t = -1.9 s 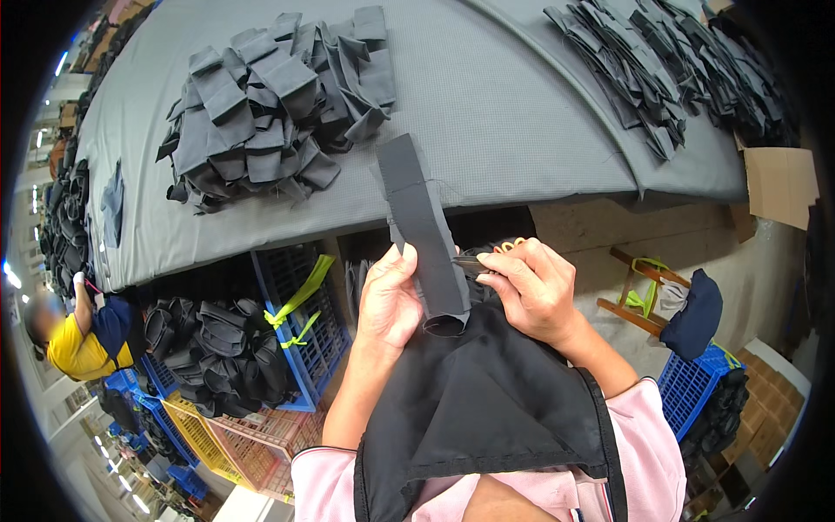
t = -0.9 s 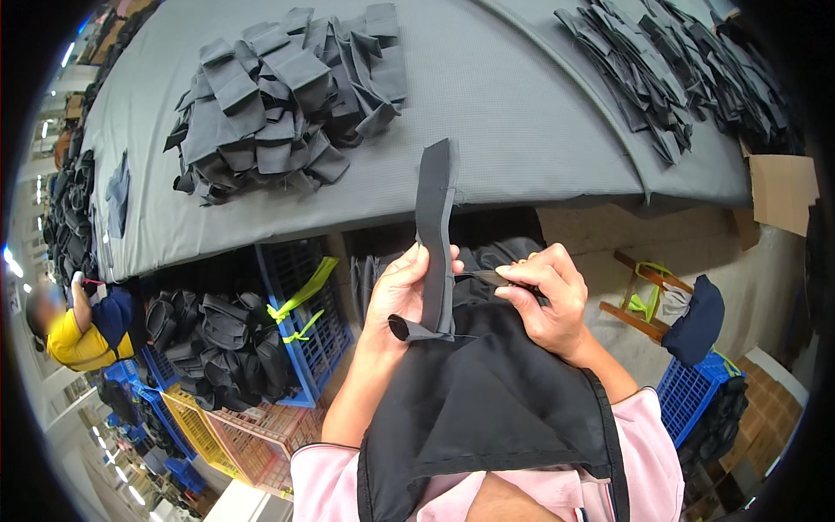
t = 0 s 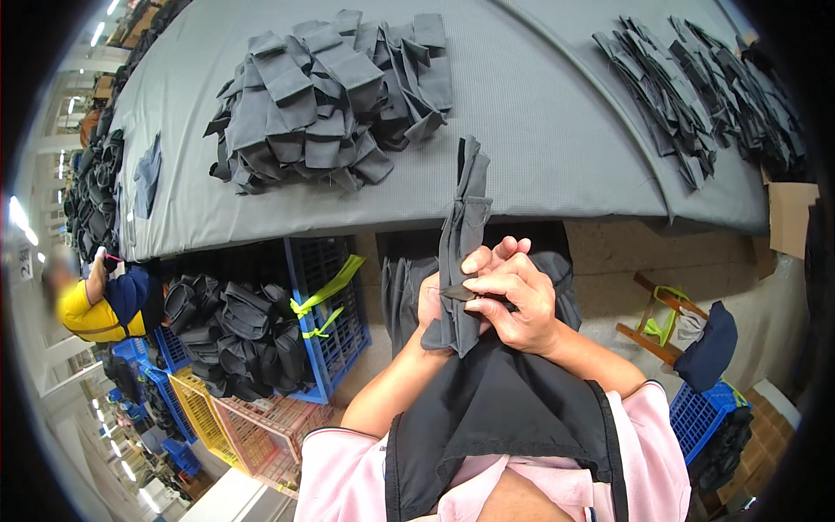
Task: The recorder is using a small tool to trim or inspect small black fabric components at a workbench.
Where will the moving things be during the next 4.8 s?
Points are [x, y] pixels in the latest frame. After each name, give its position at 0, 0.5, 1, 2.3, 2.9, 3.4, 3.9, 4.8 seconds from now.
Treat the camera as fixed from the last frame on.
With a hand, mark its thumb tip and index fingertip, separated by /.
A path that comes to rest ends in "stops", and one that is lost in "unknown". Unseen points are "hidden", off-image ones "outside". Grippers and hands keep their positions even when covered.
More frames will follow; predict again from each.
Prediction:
dark gray sewn fabric strip: [459, 248] [458, 252] [454, 251] [474, 274] [474, 276] [479, 283] [479, 271] [483, 272]
thread snips with orange loop: [475, 296] [479, 301] [511, 298] [534, 248] [537, 250] [533, 261] [539, 259] [517, 252]
left hand: [465, 263]/[466, 274] [459, 263]/[466, 273] [441, 263]/[476, 224] [474, 267]/[485, 254] [465, 264]/[484, 257] [469, 272]/[490, 260] [479, 266]/[479, 248] [486, 268]/[488, 250]
right hand: [470, 305]/[472, 285] [481, 309]/[478, 294] [488, 299]/[486, 276] [537, 254]/[533, 233] [527, 257]/[533, 230] [520, 266]/[528, 243] [531, 265]/[537, 244] [515, 259]/[521, 238]

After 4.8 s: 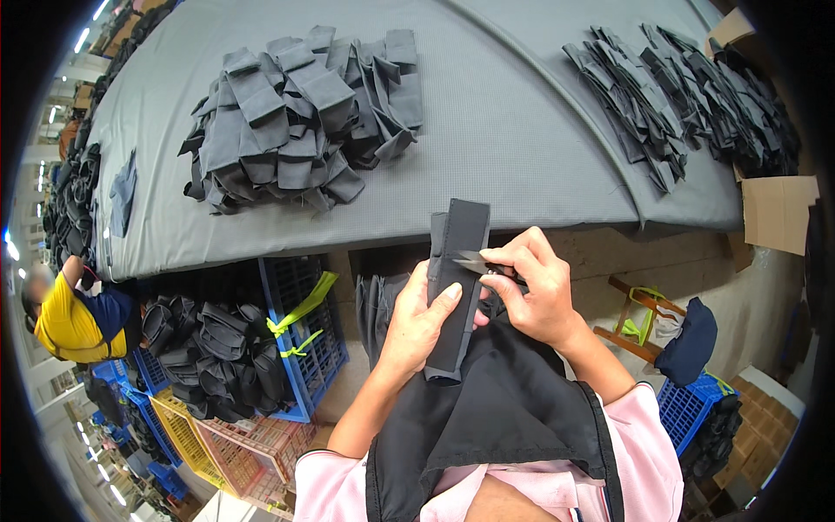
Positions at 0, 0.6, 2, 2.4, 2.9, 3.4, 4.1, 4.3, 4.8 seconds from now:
dark gray sewn fabric strip: [457, 287] [471, 293] [459, 287] [469, 237] [443, 271] [450, 280] stops
thread snips with orange loop: [489, 266] [516, 231] [501, 216] [519, 207] [515, 222] [512, 227] [510, 231] [513, 231] [502, 268]
left hand: [459, 283]/[460, 265] [473, 289]/[470, 254] [456, 238]/[472, 213] [491, 267]/[452, 194] [455, 252]/[456, 235] [461, 274]/[462, 248] [465, 276]/[467, 251] [465, 277]/[467, 252] [461, 273]/[453, 246]
right hand: [487, 273]/[492, 252] [493, 242]/[503, 213] [497, 216]/[500, 206] [489, 206]/[490, 215] [503, 227]/[510, 203] [500, 232]/[508, 211] [503, 238]/[509, 216] [506, 235]/[509, 218] [498, 277]/[500, 253]

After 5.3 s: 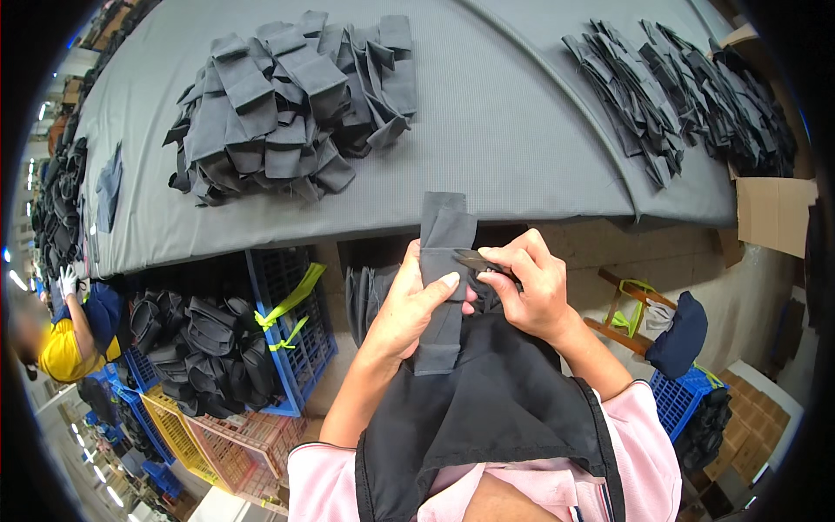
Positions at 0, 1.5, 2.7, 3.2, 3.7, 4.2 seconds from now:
thread snips with orange loop: [487, 265] [493, 279] [473, 275] [486, 266] [479, 279] [484, 280]
left hand: [460, 274]/[449, 243] [466, 281]/[454, 250] [460, 283]/[456, 273] [454, 278]/[455, 259] [441, 268]/[449, 246] [436, 265]/[442, 236]
right hand: [486, 271]/[487, 252] [471, 275]/[480, 266] [479, 285]/[477, 263] [481, 275]/[480, 258] [481, 286]/[480, 269] [486, 289]/[492, 269]

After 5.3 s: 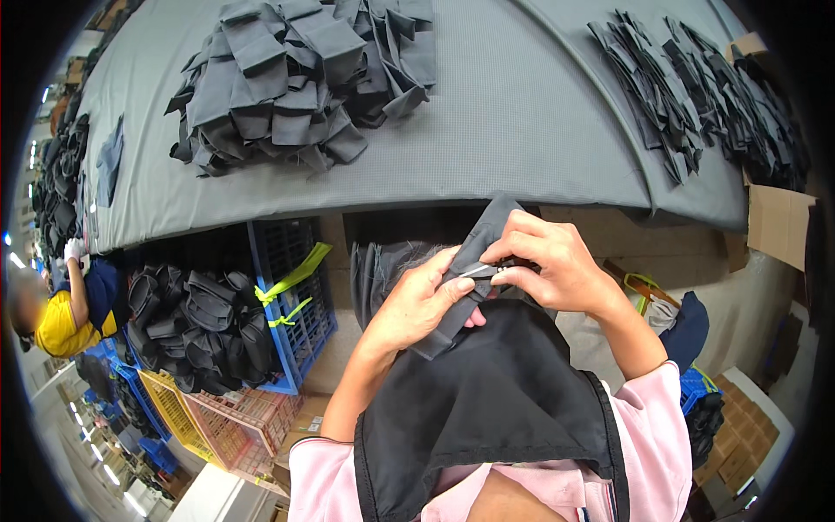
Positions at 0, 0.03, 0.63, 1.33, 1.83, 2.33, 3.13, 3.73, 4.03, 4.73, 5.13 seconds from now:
dark gray sewn fabric strip: [467, 274] [466, 274] [466, 290] [471, 276] [438, 238] [426, 218] [365, 231] stops
thread snips with orange loop: [493, 270] [494, 270] [491, 266] [488, 245] [497, 221] [471, 218] [451, 221] [399, 215] [410, 211] [398, 214] [411, 216]
left hand: [472, 276]/[480, 256] [474, 276]/[482, 258] [469, 288]/[483, 275] [474, 271]/[486, 254] [446, 237]/[450, 214] [424, 214]/[429, 199] [355, 238]/[371, 214] [353, 249]/[367, 219] stops
right hand: [502, 280]/[496, 256] [503, 281]/[497, 256] [498, 274]/[490, 255] [490, 261]/[483, 243] [482, 241]/[485, 206] [440, 223]/[450, 225] [439, 233]/[437, 194] [404, 226]/[390, 194] [403, 221]/[396, 193] [410, 220]/[390, 197] [412, 217]/[402, 197]

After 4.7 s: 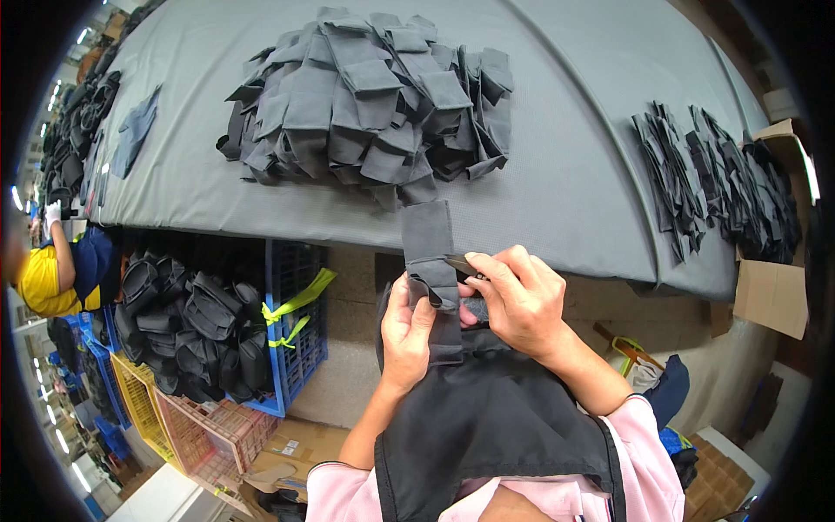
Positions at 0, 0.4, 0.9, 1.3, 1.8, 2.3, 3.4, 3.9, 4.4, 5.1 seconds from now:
dark gray sewn fabric strip: [433, 281] [437, 283] [448, 285] [450, 286] [453, 285] [453, 288] [448, 292] [438, 293] [435, 283] [430, 270]
thread snips with orange loop: [475, 271] [487, 275] [472, 282] [472, 281] [477, 281] [477, 284] [518, 265] [497, 276] [491, 284] [513, 268]
left hand: [428, 297]/[440, 273] [430, 298]/[443, 273] [444, 306]/[430, 268] [453, 304]/[436, 264] [453, 304]/[433, 264] [455, 306]/[434, 267] [445, 313]/[446, 278] [432, 305]/[440, 273] unknown
right hand: [480, 277]/[475, 256] [485, 276]/[485, 257] [476, 288]/[467, 265] [485, 287]/[466, 265] [486, 286]/[473, 265] [489, 289]/[472, 272] [484, 269]/[490, 275] [485, 278]/[494, 267] [485, 288]/[489, 269] [505, 278]/[508, 258]

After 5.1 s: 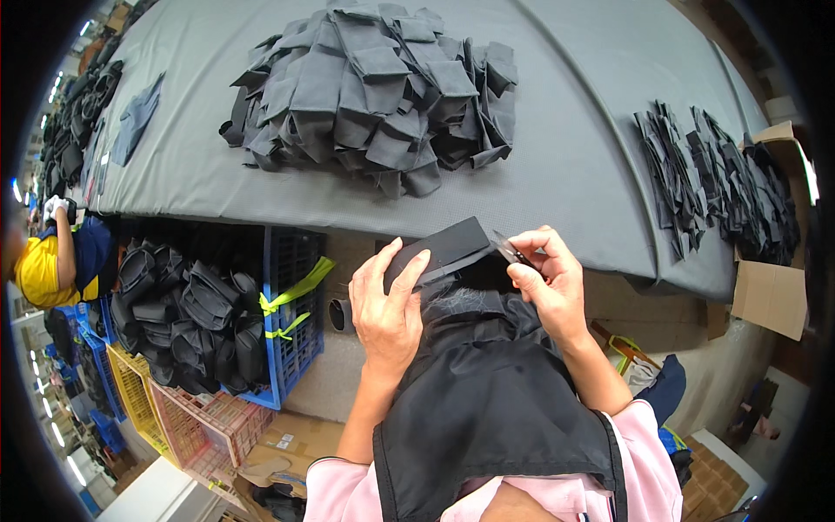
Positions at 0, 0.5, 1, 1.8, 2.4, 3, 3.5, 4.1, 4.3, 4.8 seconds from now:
dark gray sewn fabric strip: [433, 257] [399, 267] [392, 268] [371, 269] [373, 267] [377, 268] [380, 268] [381, 265] [384, 262] [396, 256]
thread snips with orange loop: [517, 256] [494, 271] [459, 297] [447, 335] [438, 334] [442, 335] [448, 338] [474, 317] [454, 309] [446, 374]
left hand: [412, 291]/[424, 254] [394, 261]/[407, 249] [367, 258]/[397, 241] [335, 253]/[358, 239] [341, 254]/[368, 239] unknown
right hand: [508, 266]/[511, 246] [484, 282]/[486, 262] [461, 304]/[461, 281] [454, 340]/[444, 320] [445, 343]/[437, 327] [450, 342]/[444, 325] [455, 343]/[449, 326] [459, 329]/[458, 294] [443, 321]/[433, 294] [458, 359]/[434, 351]

